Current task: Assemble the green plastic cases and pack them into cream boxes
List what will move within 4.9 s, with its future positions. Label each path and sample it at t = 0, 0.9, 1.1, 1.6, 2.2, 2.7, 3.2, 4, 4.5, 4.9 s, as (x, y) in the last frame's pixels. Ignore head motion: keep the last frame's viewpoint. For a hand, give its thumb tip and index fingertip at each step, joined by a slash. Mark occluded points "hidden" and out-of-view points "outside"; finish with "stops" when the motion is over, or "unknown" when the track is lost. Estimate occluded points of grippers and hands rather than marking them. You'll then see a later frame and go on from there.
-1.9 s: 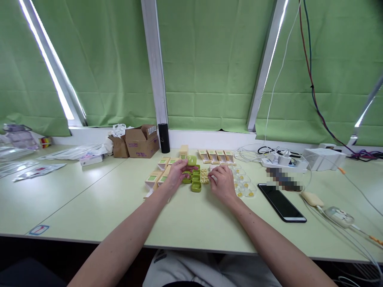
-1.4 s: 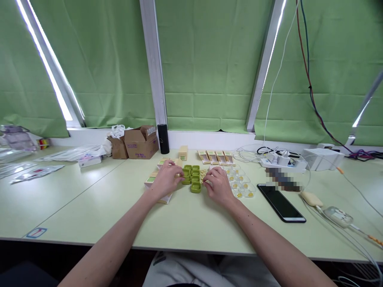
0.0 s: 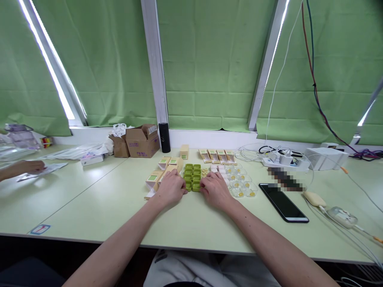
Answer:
cream box with green label: (184, 152) (184, 152) (184, 152) (184, 152) (186, 153) (188, 152) (209, 160) (213, 189) (212, 193) (212, 193)
left hand: (186, 191)/(184, 193) (187, 179)/(183, 182) (186, 173)/(186, 176) (184, 158)/(184, 153) (191, 156)/(189, 150) (192, 154)/(191, 150) (204, 165)/(209, 159) (214, 200)/(216, 180) (201, 190)/(207, 177) (207, 198)/(210, 179)
right hand: (203, 188)/(202, 189) (212, 177)/(210, 178) (217, 175)/(213, 175) (207, 196)/(207, 196) (206, 195)/(206, 196) (208, 193)/(207, 194) (232, 169)/(228, 168) (220, 174)/(214, 174) (222, 176)/(216, 178) (221, 177)/(215, 177)

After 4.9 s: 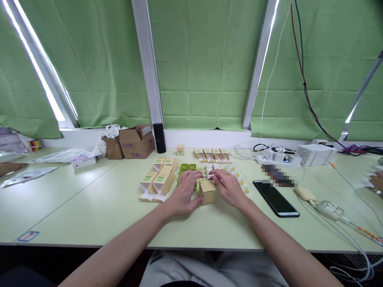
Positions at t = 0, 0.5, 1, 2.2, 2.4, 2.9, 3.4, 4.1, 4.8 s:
cream box with green label: (207, 192) (206, 191) (206, 190) (196, 175) (197, 176) (198, 176) (199, 176) (199, 176) (195, 176)
left hand: (201, 197)/(204, 179) (192, 193)/(199, 177) (206, 199)/(200, 186) (192, 182)/(194, 176) (193, 183)/(195, 176) (192, 185)/(195, 174) (195, 184)/(197, 175) (193, 185)/(196, 167) (191, 184)/(193, 166)
right hand: (215, 176)/(210, 176) (218, 175)/(213, 177) (219, 174)/(215, 174) (202, 182)/(199, 171) (202, 184)/(200, 172) (206, 182)/(203, 172) (216, 171)/(214, 163) (215, 176)/(206, 170) (206, 185)/(199, 177)

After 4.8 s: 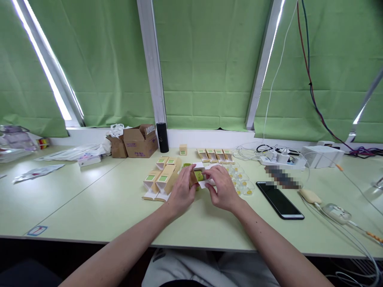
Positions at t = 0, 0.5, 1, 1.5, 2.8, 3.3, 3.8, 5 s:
cream box with green label: (198, 175) (199, 176) (199, 177) (197, 176) (197, 175) (196, 175) (194, 171) (190, 168)
assembled green and clear plastic case: (199, 176) (201, 176) (203, 177) (204, 174) (205, 174) (201, 187) (216, 182) (213, 190)
left hand: (194, 183)/(196, 166) (195, 184)/(200, 168) (196, 185)/(203, 170) (194, 182)/(199, 167) (193, 182)/(199, 167) (193, 181)/(201, 168) (187, 178)/(193, 163) (191, 168)/(183, 158)
right hand: (209, 185)/(202, 177) (208, 179)/(204, 176) (207, 177)/(207, 181) (209, 172)/(210, 176) (210, 171)/(211, 175) (204, 178)/(209, 182) (217, 172)/(223, 177) (214, 181)/(214, 184)

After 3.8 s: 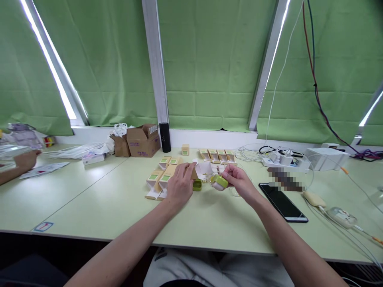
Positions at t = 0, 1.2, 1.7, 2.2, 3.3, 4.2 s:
cream box with green label: (197, 171) (193, 168) (193, 166) (194, 167) (204, 165) (206, 163)
assembled green and clear plastic case: (219, 183) (216, 191) (216, 194) stops
left hand: (190, 178)/(195, 163) (193, 168)/(186, 158) (190, 167)/(188, 162) (190, 168)/(190, 162) (197, 171)/(197, 157) (205, 173)/(202, 159)
right hand: (220, 173)/(226, 178) (217, 181)/(216, 184) (216, 186)/(215, 188) (217, 185)/(215, 187) (209, 164)/(208, 166) (209, 167)/(209, 164)

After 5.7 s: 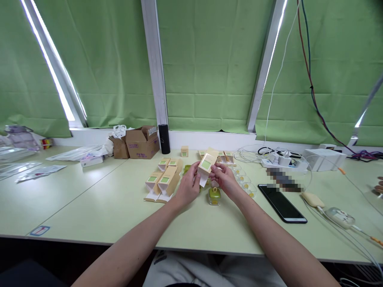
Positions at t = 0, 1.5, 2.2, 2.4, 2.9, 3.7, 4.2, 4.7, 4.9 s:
cream box with green label: (206, 165) (207, 166) (208, 168) (209, 169) (209, 170) (204, 165) (206, 168) (207, 166) (193, 149)
left hand: (202, 174)/(202, 163) (209, 177)/(200, 162) (202, 174)/(201, 166) (202, 174)/(201, 166) (203, 170)/(199, 177) (200, 167)/(195, 172) (194, 169)/(199, 168) (194, 169)/(197, 168) (189, 158)/(187, 158)
right hand: (211, 166)/(213, 166) (211, 166)/(209, 175) (210, 166)/(208, 168) (210, 167)/(209, 167) (210, 168)/(209, 168) (213, 165)/(210, 170) (215, 170)/(215, 166) stops

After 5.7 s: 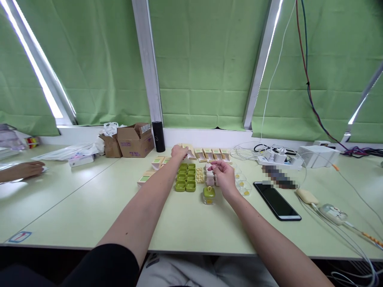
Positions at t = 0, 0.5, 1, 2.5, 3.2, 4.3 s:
assembled green and clear plastic case: (209, 195) (209, 195) (209, 195) (206, 180) (202, 171) (200, 171)
left hand: (189, 148)/(186, 153) (192, 159)/(189, 156) (193, 160)/(190, 155) (204, 183)/(204, 175) (193, 166)/(197, 169) (196, 169)/(196, 167)
right hand: (211, 164)/(211, 164) (210, 164)/(210, 164) (210, 164)/(209, 164) (210, 170)/(209, 170) (208, 170)/(204, 172) (202, 177)/(208, 163)

